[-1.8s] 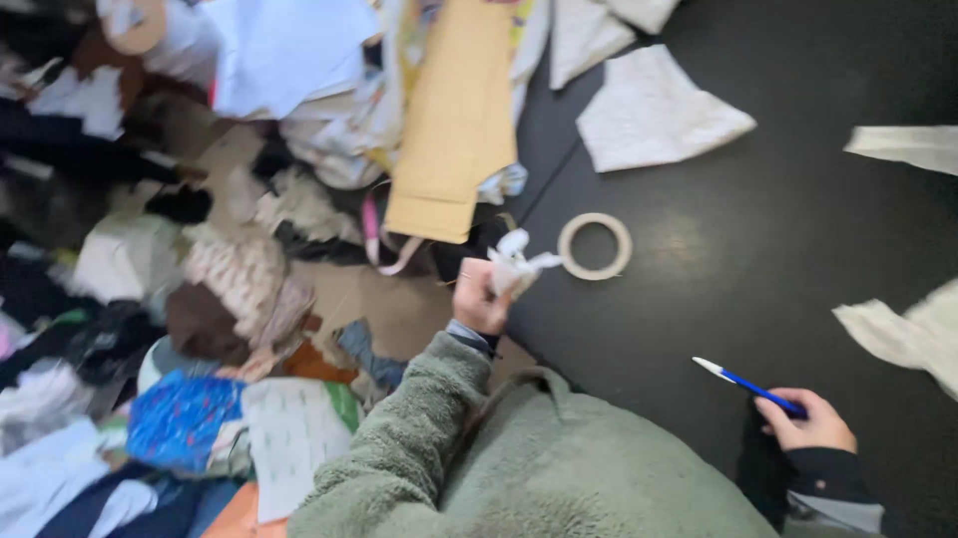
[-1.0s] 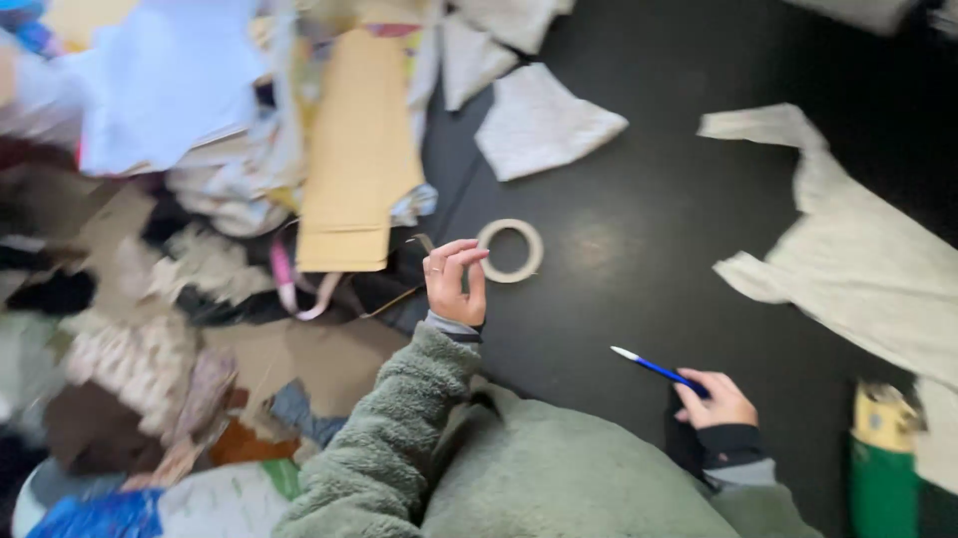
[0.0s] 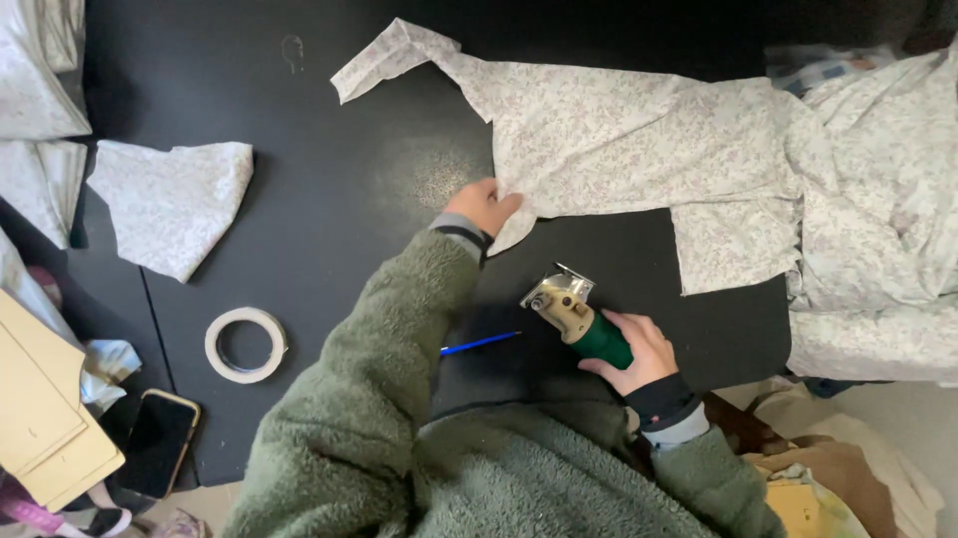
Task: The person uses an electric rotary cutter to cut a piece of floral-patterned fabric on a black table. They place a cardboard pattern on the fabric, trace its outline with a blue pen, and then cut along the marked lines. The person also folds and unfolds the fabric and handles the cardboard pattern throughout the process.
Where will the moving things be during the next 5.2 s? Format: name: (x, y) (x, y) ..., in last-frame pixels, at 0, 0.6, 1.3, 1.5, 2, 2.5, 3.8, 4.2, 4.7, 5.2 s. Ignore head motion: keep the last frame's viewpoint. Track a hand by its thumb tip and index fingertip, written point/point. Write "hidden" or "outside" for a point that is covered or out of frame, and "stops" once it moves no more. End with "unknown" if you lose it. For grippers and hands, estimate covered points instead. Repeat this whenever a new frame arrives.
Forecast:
green electric rotary cutter: (584, 324) (597, 323) (693, 332) (695, 319) (688, 284) (636, 296) (673, 306) stops
large floral fabric: (704, 157) (720, 158) (703, 151) (706, 148) (702, 123) (702, 123) (702, 123) (702, 123) (702, 123) (824, 88)
narrow floral fabric strip: hidden hidden hidden hidden (610, 248) (296, 456) (406, 353) outside hidden hidden
left hand: (512, 204)/(491, 204) (586, 227)/(581, 214) (644, 222)/(636, 199) (644, 220)/(633, 215) (596, 254)/(586, 234) (196, 518)/(203, 517) (364, 384)/(356, 376) outside (406, 255)/(393, 230) (537, 120)/(543, 125)
right hand: (587, 359)/(612, 310) (598, 358)/(628, 319) (679, 347)/(682, 330) (674, 341)/(685, 319) (665, 308)/(681, 277) (632, 331)/(678, 300) (476, 353)/(459, 320) (507, 323)/(481, 299) (840, 249)/(831, 243) (955, 137)/(954, 169)

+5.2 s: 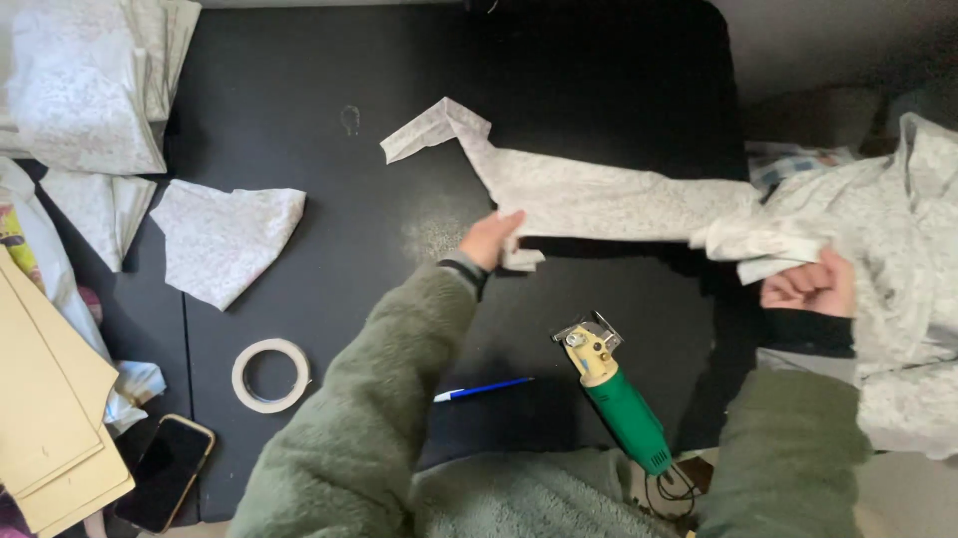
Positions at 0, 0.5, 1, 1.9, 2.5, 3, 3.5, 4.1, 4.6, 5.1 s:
blue pen: (484, 389) (484, 389) (484, 389) (484, 389) (484, 389) (484, 389) (484, 389) (512, 385) (504, 322) (515, 308)
large floral fabric: (704, 212) (586, 107) (664, 227) (611, 194) (565, 185) (539, 210) (535, 189) (457, 235) stops
stack of long cardboard patterns: (45, 396) (45, 396) (45, 396) (45, 396) (45, 396) (45, 396) (45, 396) (45, 396) (84, 393) outside
left hand: (514, 215)/(520, 220) (402, 198)/(401, 160) (439, 304)/(428, 299) (406, 237)/(396, 240) (427, 385)/(397, 377) (357, 268)/(348, 270) (485, 256)/(468, 222) (411, 398)/(380, 362) (171, 443)/(117, 415) outside
right hand: (817, 259)/(821, 283) (774, 200)/(769, 175) (767, 297)/(814, 271) (757, 160)/(766, 155) unknown

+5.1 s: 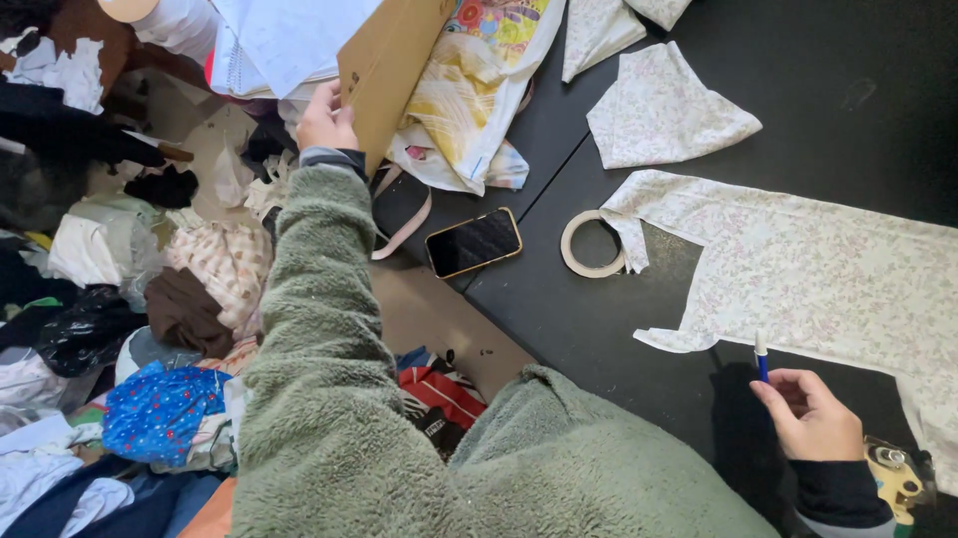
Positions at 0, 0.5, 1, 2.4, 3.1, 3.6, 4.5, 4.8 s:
blue pen: (762, 365) (757, 363) (757, 360) (876, 383) (906, 337) (900, 347) (915, 346) outside
small cardboard sleeve pattern: (382, 67) (370, 53) (369, 75) (803, 303) (793, 287) (792, 298) (800, 294) (811, 291)
stack of long cardboard patterns: (401, 75) (395, 103) (442, 111) (416, 110) stops
left hand: (351, 106)/(351, 83) (349, 98)/(346, 86) (348, 101)/(344, 91) (700, 258)/(707, 249) (719, 242)/(733, 217) (732, 263)/(761, 216) (738, 295)/(764, 280) (754, 315)/(790, 285)
right hand: (758, 390)/(770, 382) (755, 383)/(765, 375) (755, 380)/(765, 373) (835, 361)/(881, 339) (852, 335)/(884, 330) (856, 345)/(886, 345) (867, 346)/(892, 353) (909, 360)/(929, 369)

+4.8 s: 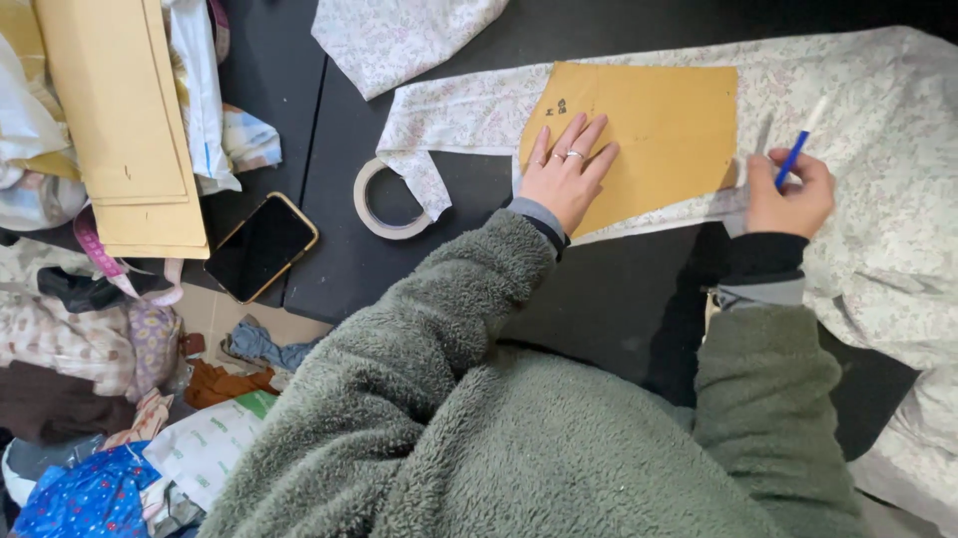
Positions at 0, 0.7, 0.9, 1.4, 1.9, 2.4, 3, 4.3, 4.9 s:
blue pen: (796, 146) (793, 154) (788, 147) (776, 224) (772, 227) (723, 129) (688, 106) (741, 103) (620, 188)
left hand: (596, 190)/(614, 145) (704, 195)/(733, 144) (706, 196)/(727, 149) (703, 198)/(723, 156) (709, 193)/(718, 154) (624, 192)/(620, 120) (616, 206)/(599, 116) (617, 205)/(593, 115) (636, 262)/(633, 224)
right hand: (753, 160)/(773, 160) (785, 149)/(790, 137) (774, 145)/(784, 131) (767, 220)/(774, 210) (761, 224)/(768, 214) (693, 129)/(701, 112) (655, 102)/(658, 96) (715, 98)/(717, 95) (611, 196)/(606, 189)

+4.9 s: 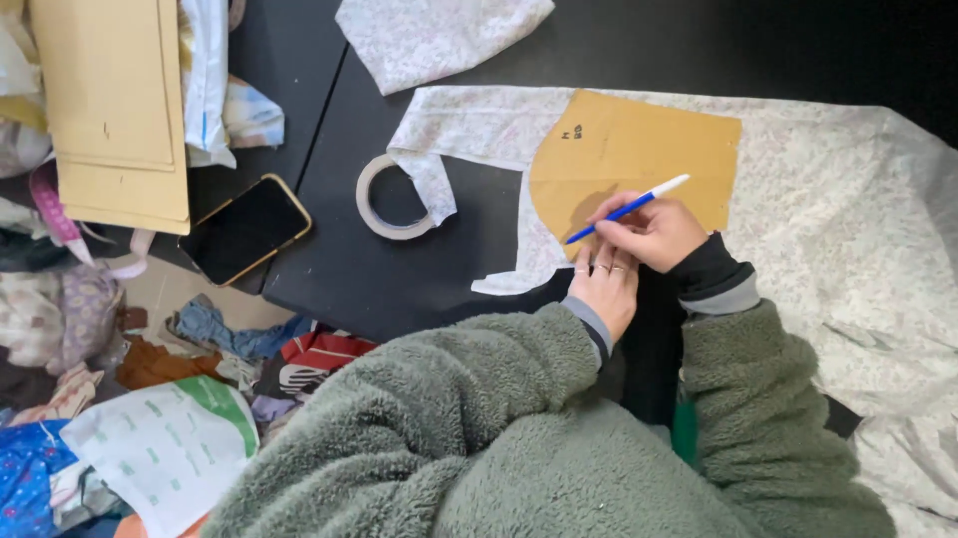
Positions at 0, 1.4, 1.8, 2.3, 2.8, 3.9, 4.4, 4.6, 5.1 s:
blue pen: (626, 209) (578, 94) (628, 51) (692, 204) (732, 223) (884, 445) stops
green electric rotary cutter: (684, 426) (684, 426) (684, 426) (684, 426) (684, 426) (717, 370) (707, 409) (693, 392) (726, 353)
small cardboard sleeve pattern: (636, 161) (636, 161) (636, 161) (636, 161) (636, 161) (670, 146) (537, 6) stops
left hand: (625, 282)/(627, 244) (622, 277)/(629, 234) (618, 272)/(626, 226) (583, 226)/(608, 200) (565, 230)/(612, 204) (580, 128)/(562, 98) (503, 75)/(484, 16) (660, 244)/(679, 237) (678, 287)/(712, 273)
right hand: (614, 215)/(609, 207) (582, 113)/(583, 104) (618, 65)/(621, 59) (656, 213)/(654, 207) (673, 221)/(667, 213) (711, 384)/(746, 379) (692, 415)/(715, 393) (688, 398)/(678, 387) (703, 353)/(710, 344)

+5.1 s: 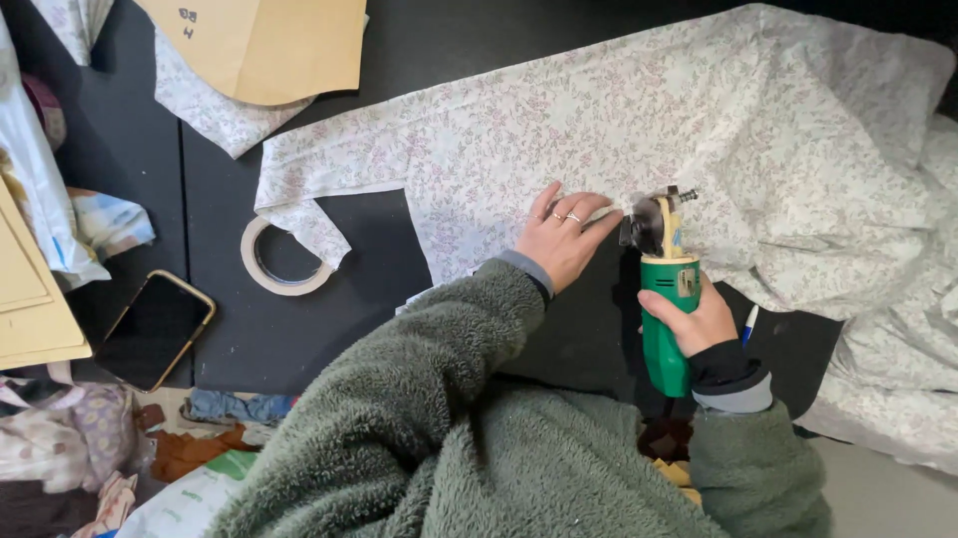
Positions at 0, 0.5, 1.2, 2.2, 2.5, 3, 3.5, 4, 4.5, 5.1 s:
green electric rotary cutter: (668, 287) (672, 249) (670, 186) (612, 66) (642, 152) (683, 418) (609, 418) (587, 389) (542, 390) (486, 407)
large floral fabric: (718, 134) (718, 125) (733, 105) (663, 213) stops
cut floral fabric piece: hidden hidden hidden (494, 142) (497, 194) (518, 291) (454, 305) (447, 262) (446, 257) (435, 257)
left hand: (590, 237)/(615, 211) (593, 233)/(614, 210) (592, 230)/(616, 206) (594, 231)/(611, 193) (585, 279)/(612, 260) (438, 297)/(416, 274) (366, 350)/(351, 346) (499, 380)/(514, 364) stops
right hand: (643, 296)/(653, 281) (657, 263)/(667, 244) (657, 199)/(666, 183) (624, 84)/(635, 77) (659, 148)/(666, 117) (686, 411)/(693, 362) (644, 423)/(637, 372) (643, 389)/(627, 334) (612, 376)/(599, 319) (575, 371)/(561, 316)

